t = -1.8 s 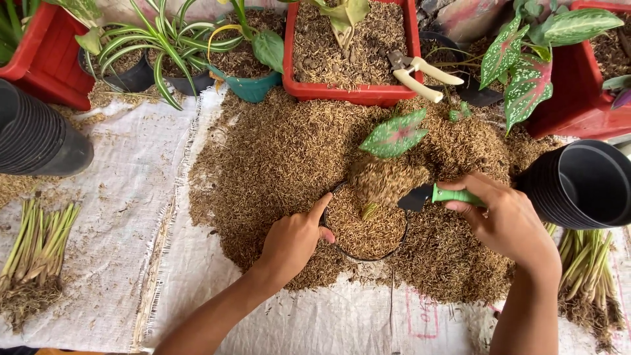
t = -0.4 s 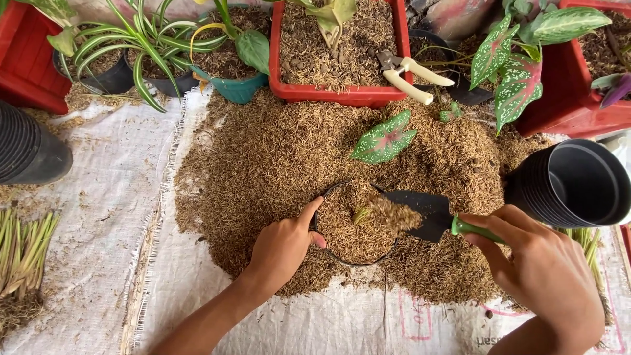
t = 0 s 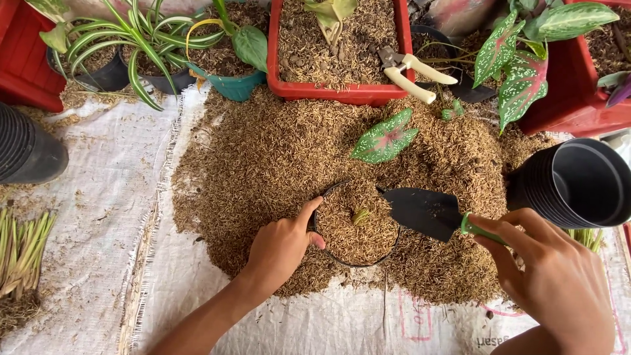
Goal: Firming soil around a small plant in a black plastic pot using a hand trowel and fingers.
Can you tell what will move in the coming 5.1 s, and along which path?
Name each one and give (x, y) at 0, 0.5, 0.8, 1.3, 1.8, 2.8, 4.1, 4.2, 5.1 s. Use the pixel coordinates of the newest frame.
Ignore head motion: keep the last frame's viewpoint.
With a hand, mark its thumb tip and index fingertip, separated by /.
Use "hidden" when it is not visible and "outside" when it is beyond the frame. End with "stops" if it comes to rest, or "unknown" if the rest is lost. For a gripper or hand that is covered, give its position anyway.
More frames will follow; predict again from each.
hand trowel with black blade and green handle: (456, 221) (428, 207) (440, 219) (404, 181) (403, 181) (433, 199) (442, 191) (430, 191) (395, 179)
left hand: (308, 231)/(317, 197) (306, 229)/(318, 198) (309, 230)/(318, 198) (320, 232)/(304, 209) (329, 250)/(308, 234) (317, 236)/(314, 228) (328, 247)/(311, 225) (323, 243)/(311, 213) (322, 241)/(315, 229)
right hand: (480, 244)/(471, 225) (451, 221)/(440, 208) (468, 236)/(456, 220) (427, 193)/(420, 182) (423, 190)/(416, 184) (463, 215)/(448, 199) (455, 198)/(454, 191) (443, 196)/(442, 193) (415, 187)/(408, 186)

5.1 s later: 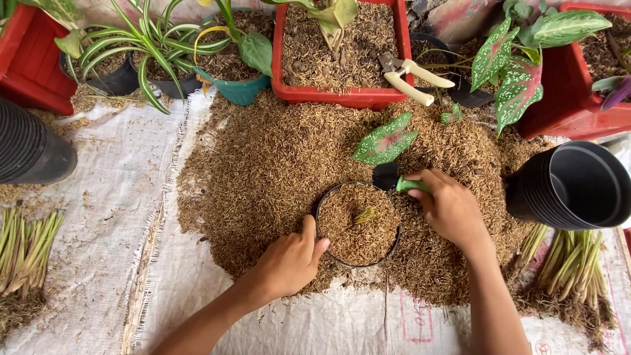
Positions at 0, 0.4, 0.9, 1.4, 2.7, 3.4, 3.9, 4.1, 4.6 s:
hand trowel with black blade and green handle: (396, 181) (417, 177) (413, 202) (414, 195) (391, 179) (408, 176) (406, 193) (424, 195) (413, 204)
left hand: (325, 241)/(317, 229) (316, 228)/(318, 220) (339, 238)/(319, 204) (314, 231)/(330, 197) (307, 230)/(324, 181) (313, 231)/(330, 180) (313, 234)/(328, 181) (315, 234)/(327, 179) (316, 240)/(317, 208)
right hand: (416, 189)/(409, 188) (444, 191)/(433, 179) (459, 211)/(430, 198) (458, 209)/(431, 194) (406, 191)/(401, 183) (436, 188)/(423, 175) (449, 202)/(425, 190) (465, 204)/(443, 193) (448, 214)/(429, 205)

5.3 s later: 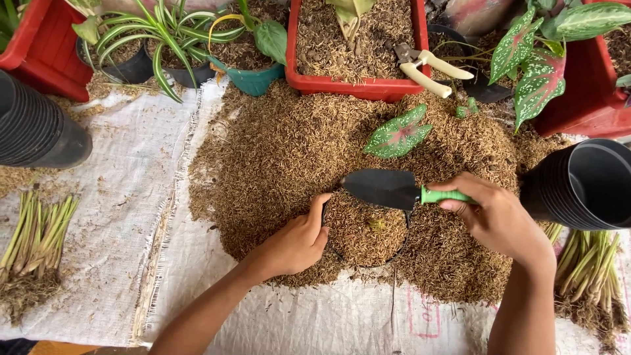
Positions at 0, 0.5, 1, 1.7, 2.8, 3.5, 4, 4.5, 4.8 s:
left hand: (326, 235)/(330, 197) (328, 220)/(329, 195) (327, 213)/(346, 176) (330, 231)/(331, 194) (333, 203)/(343, 152) (336, 210)/(362, 161) (336, 227)/(354, 166) (335, 206)/(350, 152) (338, 225)/(346, 177)
right hand: (467, 210)/(431, 193) (463, 198)/(435, 185) (473, 211)/(430, 199) (463, 201)/(425, 188) (467, 206)/(428, 191) (450, 197)/(433, 186) (450, 198)/(434, 187) (451, 193)/(432, 185) (458, 193)/(429, 187)

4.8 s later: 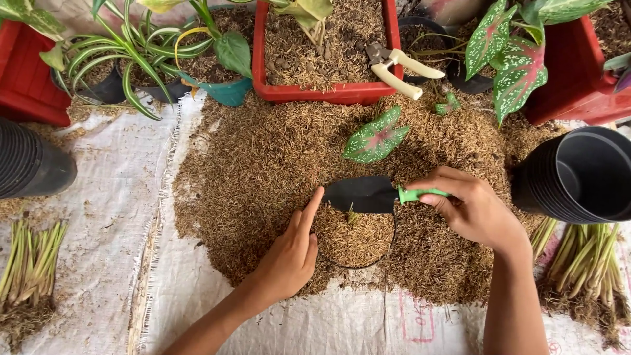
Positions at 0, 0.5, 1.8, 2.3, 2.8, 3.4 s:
hand trowel with black blade and green handle: (393, 195) (392, 194) (421, 179) (413, 188) stops
left hand: (316, 237)/(318, 188) (314, 211)/(306, 166) (345, 246)/(329, 197) (359, 241)/(346, 196) (330, 235)/(317, 199) (328, 221)/(323, 192)
right hand: (437, 196)/(407, 191) (422, 198)/(405, 191) (458, 191)/(442, 174) (431, 202)/(426, 187) (373, 230)/(366, 185) (413, 207)/(382, 185)

